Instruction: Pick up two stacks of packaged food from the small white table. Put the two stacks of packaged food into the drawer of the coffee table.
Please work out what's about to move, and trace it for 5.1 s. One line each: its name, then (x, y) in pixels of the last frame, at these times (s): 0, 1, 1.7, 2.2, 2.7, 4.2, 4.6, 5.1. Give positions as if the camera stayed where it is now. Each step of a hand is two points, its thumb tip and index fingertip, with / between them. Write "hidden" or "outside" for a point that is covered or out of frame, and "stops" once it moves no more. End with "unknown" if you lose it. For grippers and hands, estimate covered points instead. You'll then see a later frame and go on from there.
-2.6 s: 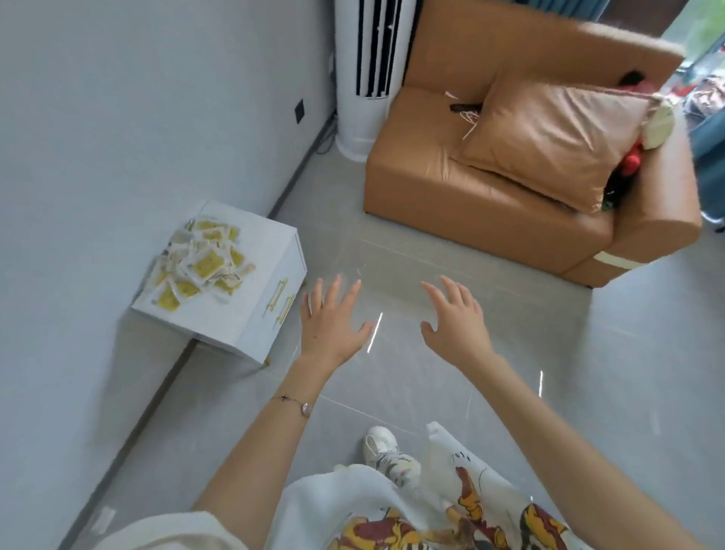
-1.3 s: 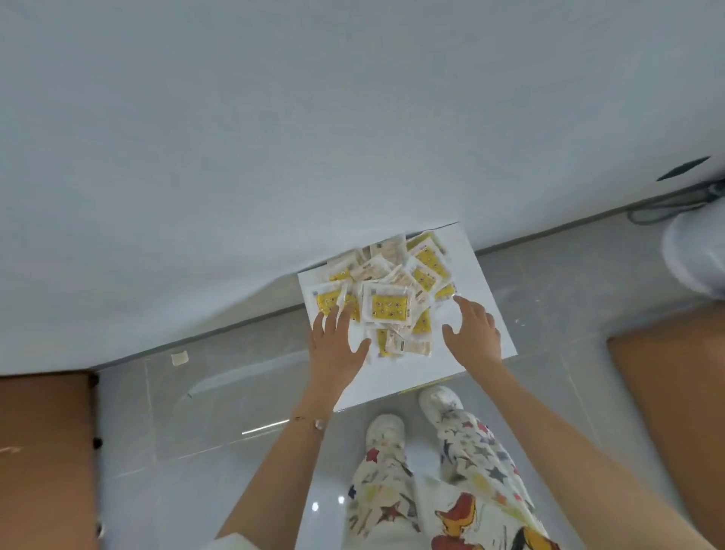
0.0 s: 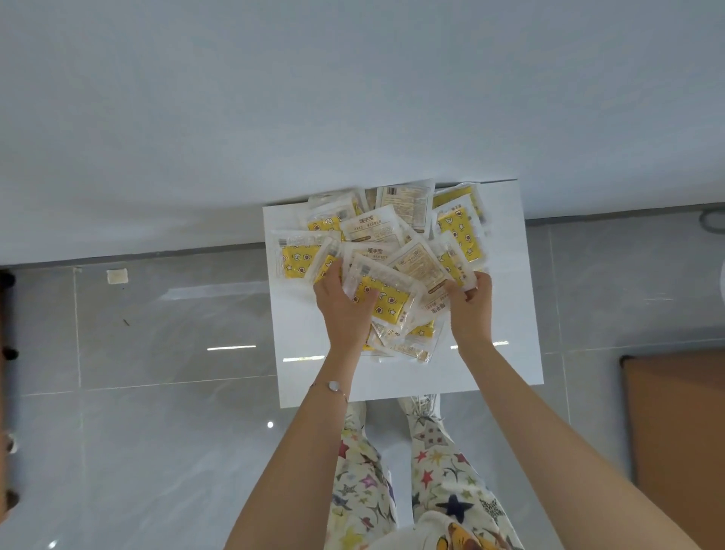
stack of yellow and white food packets: (377, 295) (299, 295) outside outside outside outside outside outside
stack of beige and white food packets: (428, 270) (435, 290) (111, 470) outside outside outside outside outside
left hand: (380, 290)/(343, 262) (291, 301)/(267, 286) outside outside outside outside outside outside
right hand: (452, 281)/(460, 276) (456, 284)/(475, 268) (44, 531)/(106, 414) outside outside outside outside outside

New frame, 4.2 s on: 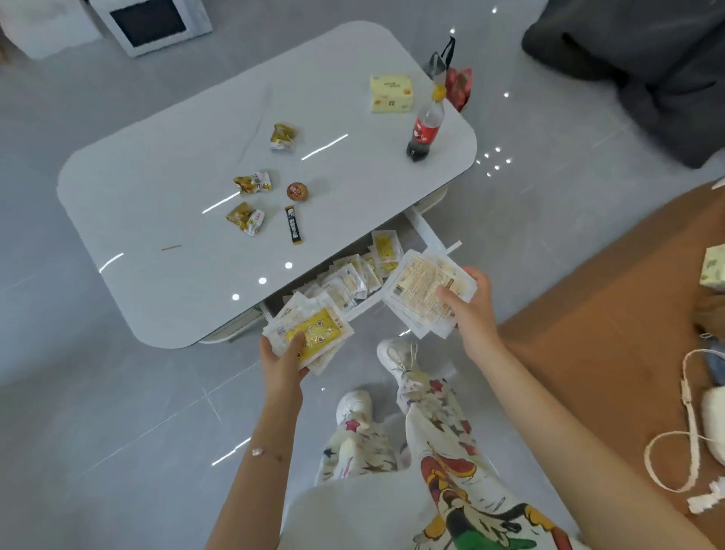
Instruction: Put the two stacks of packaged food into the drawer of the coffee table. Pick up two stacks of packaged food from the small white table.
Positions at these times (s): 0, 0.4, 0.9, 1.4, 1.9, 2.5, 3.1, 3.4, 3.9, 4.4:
stack of yellow and white food packets: (309, 331) (308, 302) (330, 303) (329, 308) (329, 308) (329, 308) hidden hidden hidden hidden
stack of beige and white food packets: (427, 291) (400, 260) (382, 260) (365, 264) (365, 264) hidden hidden hidden hidden hidden
left hand: (301, 333)/(281, 325) (303, 299)/(284, 299) (329, 293)/(310, 294) (324, 283)/(305, 269) (273, 299)/(229, 280) outside outside outside outside outside
right hand: (438, 290)/(458, 272) (405, 255)/(412, 239) (385, 257)/(389, 248) (364, 249)/(363, 229) (329, 242)/(300, 213) (103, 531)/(8, 546) outside outside outside outside

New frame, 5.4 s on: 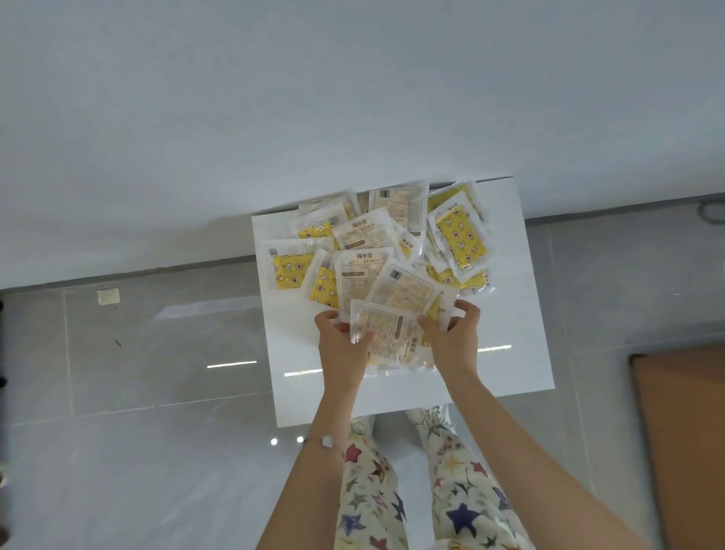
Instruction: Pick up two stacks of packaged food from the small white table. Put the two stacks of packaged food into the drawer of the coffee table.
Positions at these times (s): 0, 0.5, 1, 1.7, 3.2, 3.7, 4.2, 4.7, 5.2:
stack of beige and yellow food packets: (379, 331) (397, 338) (354, 339) (328, 358) hidden hidden outside outside outside
stack of beige and white food packets: (410, 295) (423, 296) (437, 310) (451, 302) hidden hidden outside outside outside
left hand: (376, 332)/(341, 313) (375, 333)/(362, 319) (327, 346)/(327, 344) (325, 366)/(288, 349) unknown
right hand: (421, 315)/(449, 304) (434, 305)/(435, 308) (457, 318)/(456, 313) (456, 306)/(468, 285) unknown

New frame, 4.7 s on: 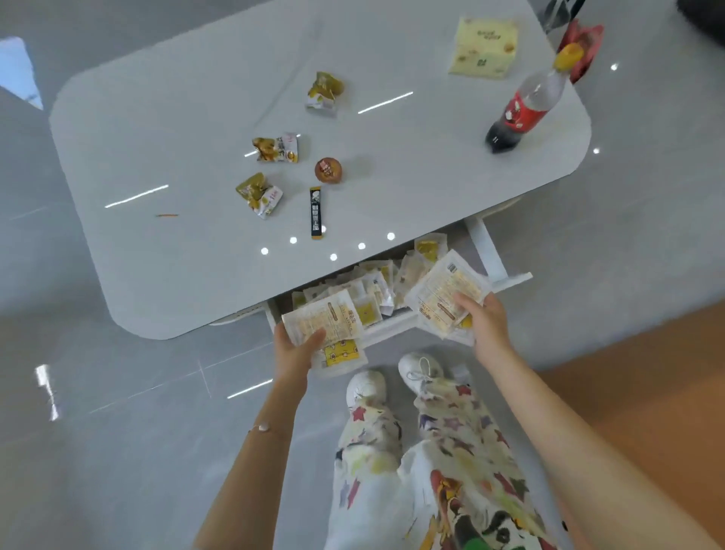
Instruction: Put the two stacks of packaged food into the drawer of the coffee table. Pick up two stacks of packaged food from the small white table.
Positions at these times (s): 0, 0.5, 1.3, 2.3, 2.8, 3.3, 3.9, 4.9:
stack of beige and yellow food packets: (326, 327) (342, 298) (345, 305) stops
stack of beige and white food packets: (450, 296) (411, 271) (403, 287) stops
left hand: (324, 332)/(302, 320) (345, 302)/(324, 298) (310, 340)/(277, 309) outside outside outside outside outside
right hand: (453, 295)/(459, 284) (409, 269)/(426, 265) (389, 288)/(377, 249) outside outside outside outside outside

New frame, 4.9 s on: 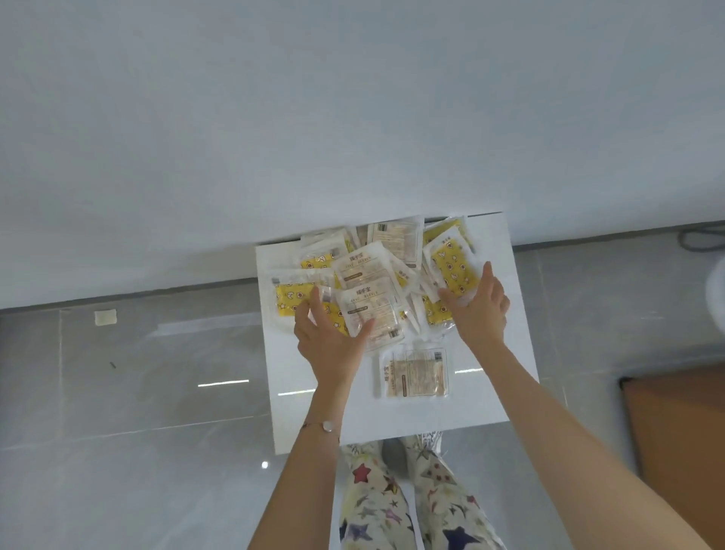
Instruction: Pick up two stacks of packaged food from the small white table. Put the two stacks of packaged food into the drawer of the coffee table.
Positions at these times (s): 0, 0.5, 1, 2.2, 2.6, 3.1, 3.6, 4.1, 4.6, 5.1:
stack of beige and white food packets: (370, 311) (358, 327) (340, 333) (339, 346) (323, 384) outside hidden hidden hidden hidden
stack of yellow patterned food packets: (452, 264) (463, 290) (459, 272) (463, 263) (480, 317) (239, 471) hidden hidden hidden hidden
left hand: (374, 318)/(317, 291) (360, 330)/(332, 324) (338, 337)/(322, 324) (336, 349)/(319, 339) (322, 392)/(298, 374) outside unknown
right hand: (440, 287)/(486, 262) (450, 326)/(484, 296) (459, 279)/(499, 270) (472, 273)/(480, 265) (497, 319)/(496, 305) (236, 499)/(250, 414) unknown

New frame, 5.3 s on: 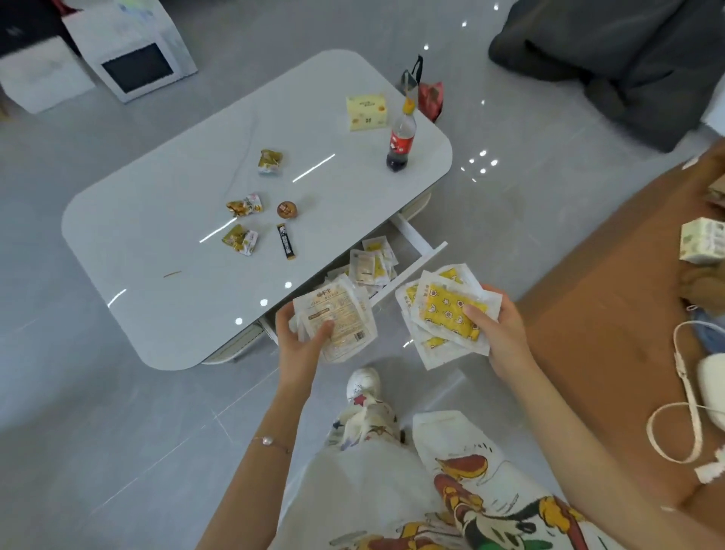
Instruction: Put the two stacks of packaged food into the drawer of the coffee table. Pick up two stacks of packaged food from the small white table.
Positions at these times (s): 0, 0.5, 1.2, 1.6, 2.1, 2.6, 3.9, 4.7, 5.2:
stack of beige and white food packets: (334, 319) (314, 278) (324, 303) (325, 299) (328, 300) (328, 300) hidden hidden hidden
stack of yellow patterned food packets: (449, 313) (401, 239) (364, 269) (360, 269) (359, 267) (359, 267) hidden hidden hidden
left hand: (331, 324)/(302, 305) (312, 284)/(288, 274) (323, 306)/(306, 308) (322, 302)/(304, 304) (314, 266)/(291, 256) (257, 295)/(212, 291) outside outside outside
right hand: (460, 308)/(472, 289) (409, 234)/(414, 218) (366, 265)/(369, 259) (365, 266)/(369, 252) (345, 234)/(339, 216) (281, 240)/(255, 219) outside outside outside

